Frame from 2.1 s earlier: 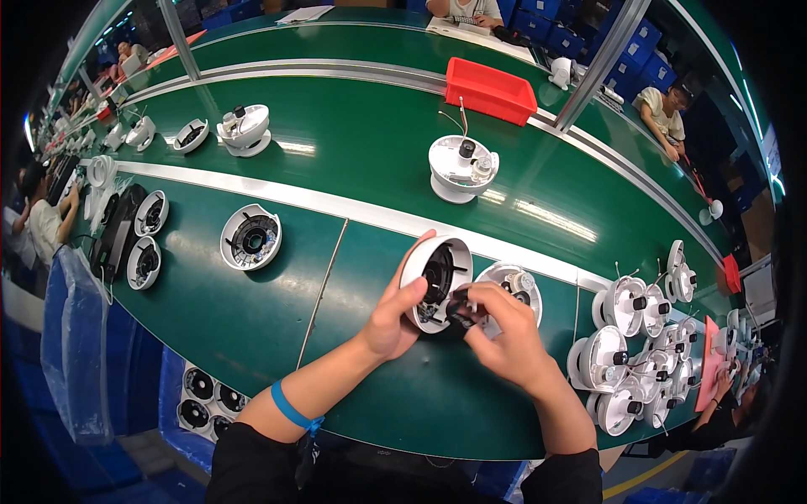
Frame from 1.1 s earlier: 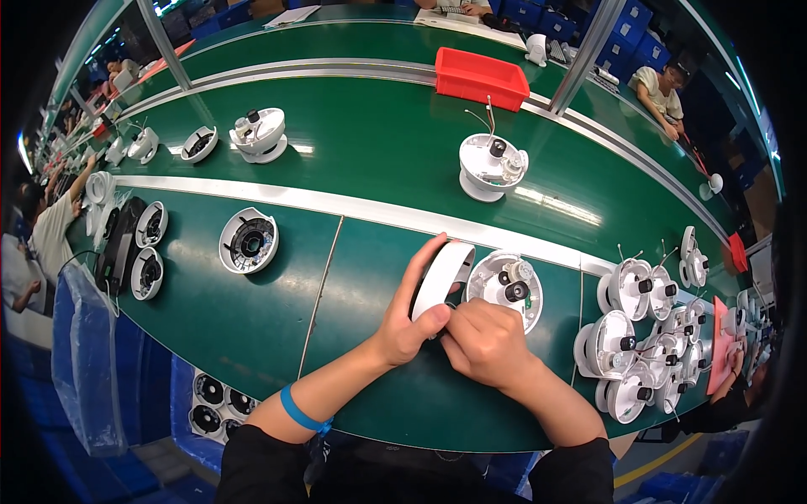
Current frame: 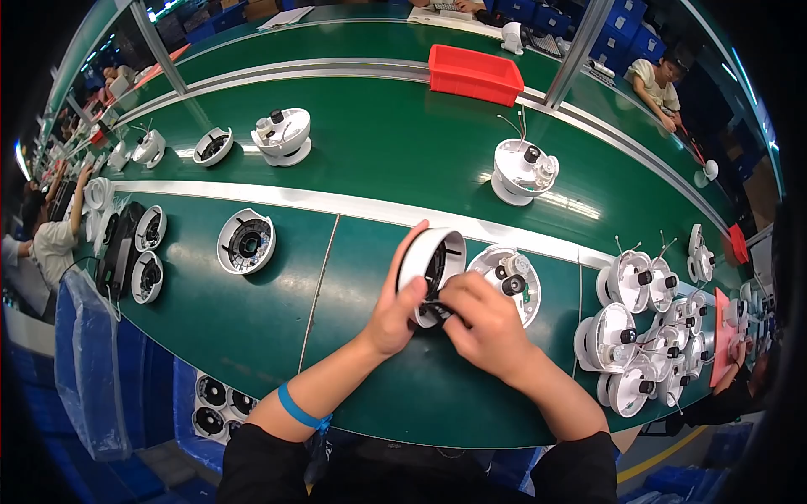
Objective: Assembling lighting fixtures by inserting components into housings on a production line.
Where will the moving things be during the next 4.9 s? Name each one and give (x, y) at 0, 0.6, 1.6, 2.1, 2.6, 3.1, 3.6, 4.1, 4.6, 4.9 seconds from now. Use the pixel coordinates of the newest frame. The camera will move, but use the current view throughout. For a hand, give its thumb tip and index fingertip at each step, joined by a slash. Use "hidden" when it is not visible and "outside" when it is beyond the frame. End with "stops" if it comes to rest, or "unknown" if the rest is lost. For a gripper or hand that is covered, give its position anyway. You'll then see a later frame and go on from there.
white round cover with black insert: (431, 275) (441, 275) (469, 283) (465, 144) stops
white housing with base and wires: (503, 286) (503, 286) (503, 286) (457, 205) (523, 182) stops
white round cover with black insert: (213, 147) (213, 147) (213, 147) (213, 147) (262, 144) (279, 164) (397, 256) (346, 293) (208, 295) (261, 288)
white housing with base and wires: (523, 171) (523, 171) (523, 171) (523, 171) (589, 197) (539, 262) (542, 269) (479, 287) stops
small black hand tool: (438, 310) (446, 309) (452, 315) (464, 178) (601, 187) (549, 244) (498, 260) (458, 302) (434, 323) hidden
left hand: (421, 275)/(424, 224) (429, 272)/(429, 225) (444, 282)/(441, 235) (393, 194)/(352, 177) (268, 151)/(258, 153) (269, 167)/(239, 151) (372, 210)/(410, 206) (373, 238)/(413, 220) (392, 286)/(434, 239) (408, 320)/(437, 238)
right hand: (457, 312)/(448, 293) (454, 312)/(447, 299) (470, 318)/(472, 305) (460, 183)/(459, 172) (588, 177)/(606, 176) (551, 256)/(542, 235) (514, 273)/(495, 248) (471, 314)/(465, 295) (445, 336)/(439, 311) (445, 336)/(440, 317)

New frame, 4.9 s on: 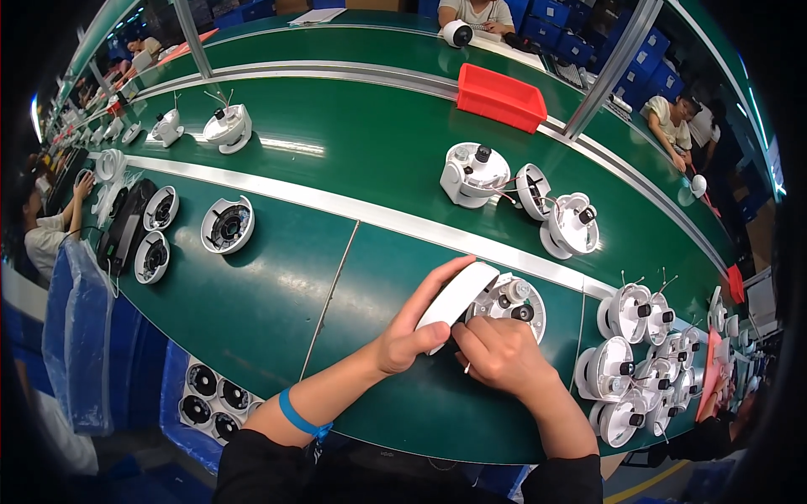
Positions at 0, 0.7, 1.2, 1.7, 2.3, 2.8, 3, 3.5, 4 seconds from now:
white round cover with black insert: (456, 302) (463, 307) (459, 299) (446, 289) (453, 293) (452, 294) (448, 287) (444, 291) (443, 292)
left hand: (447, 331)/(468, 256) (459, 342)/(473, 257) (448, 326)/(462, 253) (424, 279)/(447, 240) (445, 309)/(455, 246) (457, 322)/(454, 245) (447, 305)/(448, 241) (441, 277)/(449, 242) (453, 290)/(457, 246)
right hand: (463, 349)/(462, 331) (466, 344)/(463, 330) (466, 339)/(458, 321) (472, 329)/(461, 310) (459, 343)/(454, 323) (454, 343)/(456, 330) (464, 333)/(458, 317) (470, 323)/(464, 307) (455, 334)/(455, 322)

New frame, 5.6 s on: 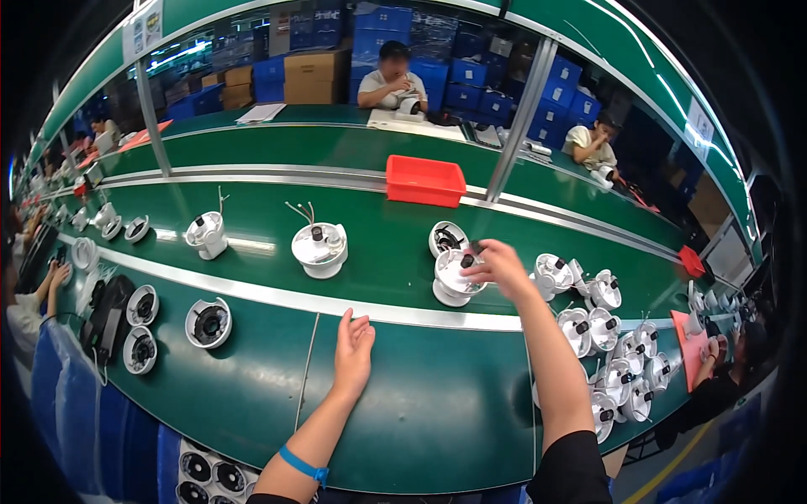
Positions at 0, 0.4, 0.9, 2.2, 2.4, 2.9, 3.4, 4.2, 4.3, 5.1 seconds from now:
white housing with base and wires: (459, 276) (556, 299) stops
white housing with base and wires: (551, 275) (556, 282) (621, 457) hidden hidden hidden hidden hidden hidden hidden
white round cover with black insert: (208, 323) (208, 323) (208, 323) (208, 323) (208, 323) (221, 325) (343, 332) (385, 344) (392, 350) (399, 360)
white housing with base and wires: (320, 248) (320, 248) (320, 248) (320, 248) (320, 248) (420, 264) (466, 345) (452, 351) stops
small black hand tool: (474, 249) (569, 345) (652, 451) outside (462, 430) (430, 253) (473, 341) (421, 366) (415, 373) (409, 375)
left hand: (369, 328)/(350, 308) (383, 337)/(370, 313) (375, 326)/(375, 307) (378, 315)/(378, 314) (380, 321)/(382, 320) (210, 326)/(177, 313) (326, 312)/(335, 307) (353, 333)/(388, 322) (361, 341)/(393, 324) (402, 384)/(399, 324)
right hand: (480, 252)/(471, 247) (568, 267)/(566, 264) (648, 453)/(648, 441) outside (473, 434)/(457, 426) (424, 269)/(427, 245) (478, 347)/(469, 334) (430, 375)/(423, 360) (424, 381)/(419, 365) (420, 385)/(412, 372)

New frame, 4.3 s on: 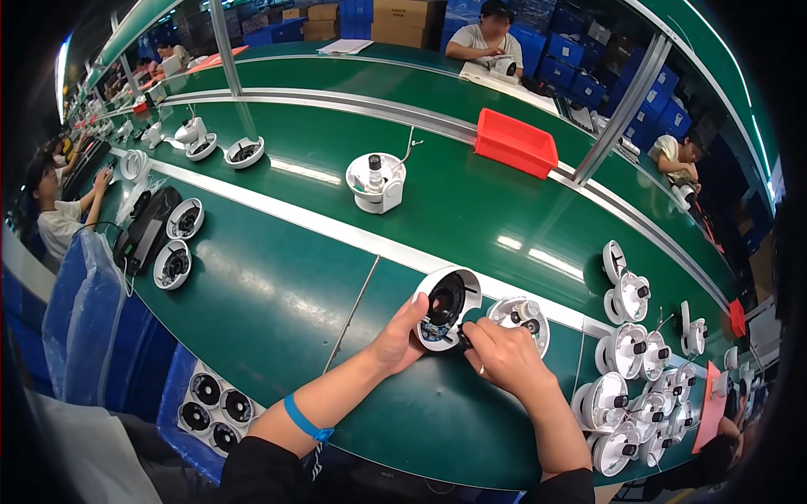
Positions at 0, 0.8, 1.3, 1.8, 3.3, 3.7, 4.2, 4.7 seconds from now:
white round cover with black insert: (446, 307) (451, 319) (449, 316) (449, 311) (470, 307) (480, 308) (491, 305) (510, 310)
left hand: (417, 288)/(454, 279) (454, 349)/(463, 280) (440, 330)/(460, 276) (430, 304)/(455, 274) (450, 313)/(454, 274) (454, 314)/(458, 278) (460, 315)/(461, 279) (468, 322)/(466, 280)
right hand: (470, 350)/(471, 331) (464, 353)/(461, 337) (464, 344)/(460, 326) (451, 354)/(447, 340) (467, 343)/(459, 327) (457, 348)/(453, 335) (460, 352)/(460, 345) (463, 353)/(463, 348)

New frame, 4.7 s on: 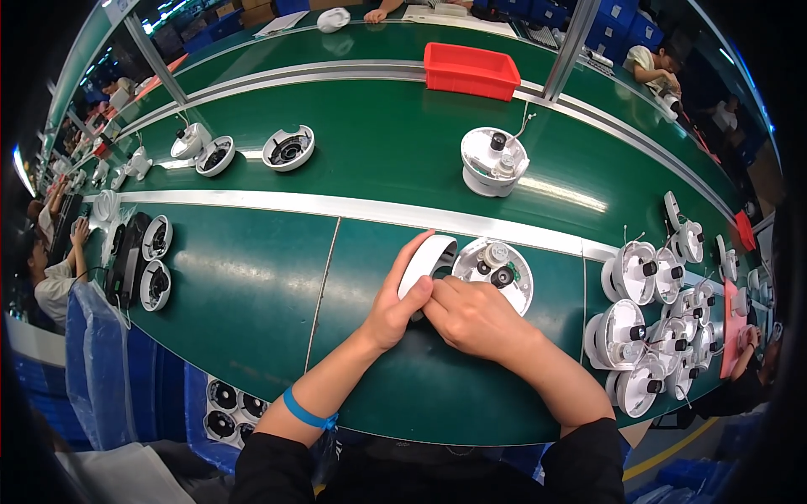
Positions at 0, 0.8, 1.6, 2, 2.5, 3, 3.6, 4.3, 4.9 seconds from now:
white round cover with black insert: (426, 270) (495, 121) stops
white housing with base and wires: (493, 276) (425, 200) (506, 180) stops
white housing with base and wires: (493, 160) (493, 160) (536, 252) (532, 297) (506, 302) stops
white round cover with black insert: (289, 149) (289, 149) (334, 175) (425, 243) (392, 288) (397, 311) (397, 291) (408, 298) (404, 286)
small black hand tool: hidden (428, 168) (532, 225) (486, 283) (452, 295) stops
left hand: (431, 279)/(429, 231) (398, 239)/(374, 221) (335, 181)/(326, 165) (400, 248)/(406, 228) (386, 244)/(429, 229) (442, 302)/(440, 231) (400, 268)/(423, 226) (435, 309)/(430, 231) (412, 281)/(418, 224)
right hand: (439, 313)/(438, 308) (433, 178)/(424, 170) (535, 235)/(530, 215) (501, 282)/(496, 245) (461, 304)/(456, 288) (458, 314)/(453, 301) (460, 308)/(449, 291) (442, 330)/(447, 320) (461, 299)/(453, 266)

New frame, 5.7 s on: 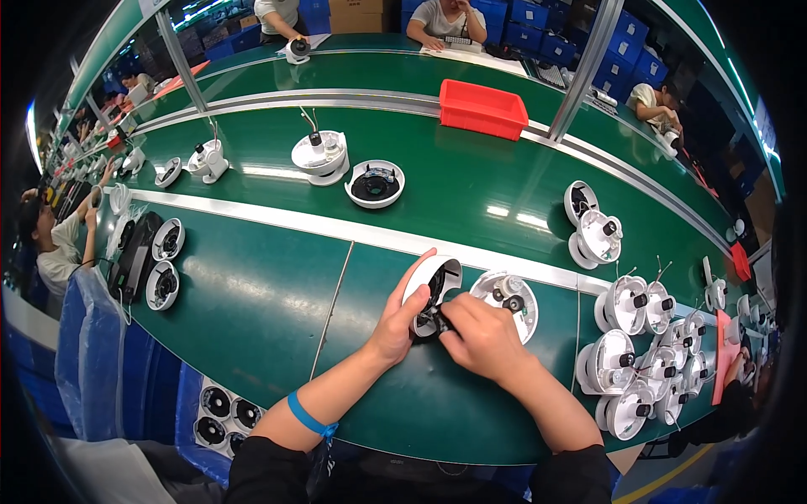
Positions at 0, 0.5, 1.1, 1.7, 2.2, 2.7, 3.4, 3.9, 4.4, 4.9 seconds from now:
white housing with base and wires: (504, 306) (504, 306) (483, 302) (513, 238) (501, 207) (527, 215) stops
white round cover with black insert: (431, 295) (451, 291) (448, 256) (513, 192) (484, 166) (519, 178) stops
white round cover with black insert: (375, 184) (375, 184) (375, 184) (369, 246) (359, 284) (345, 261) (343, 273) (325, 285) (325, 289) (331, 290)
white housing with base and wires: (320, 156) (320, 156) (320, 156) (320, 156) (320, 156) (391, 170) (473, 291) (478, 286) stops
small black hand tool: (441, 321) (467, 308) (495, 292) (521, 210) (473, 185) (424, 163) (482, 312) (453, 300) (454, 303) (438, 322)
left hand: (427, 286)/(435, 253) (447, 307)/(446, 255) (418, 226)/(438, 229) (381, 251)/(365, 223) (385, 256)/(398, 250) (363, 249)/(395, 240) (369, 250)/(407, 240) (377, 257)/(422, 256) (379, 259)/(424, 255) (393, 279)/(429, 256)
right hand: (449, 329)/(448, 312) (449, 331)/(449, 327) (495, 296)/(486, 280) (518, 213)/(517, 207) (510, 185)/(518, 170) (422, 174)/(425, 152) (497, 325)/(469, 296) (456, 300)/(449, 291) (461, 308)/(449, 299) (446, 332)/(442, 314)

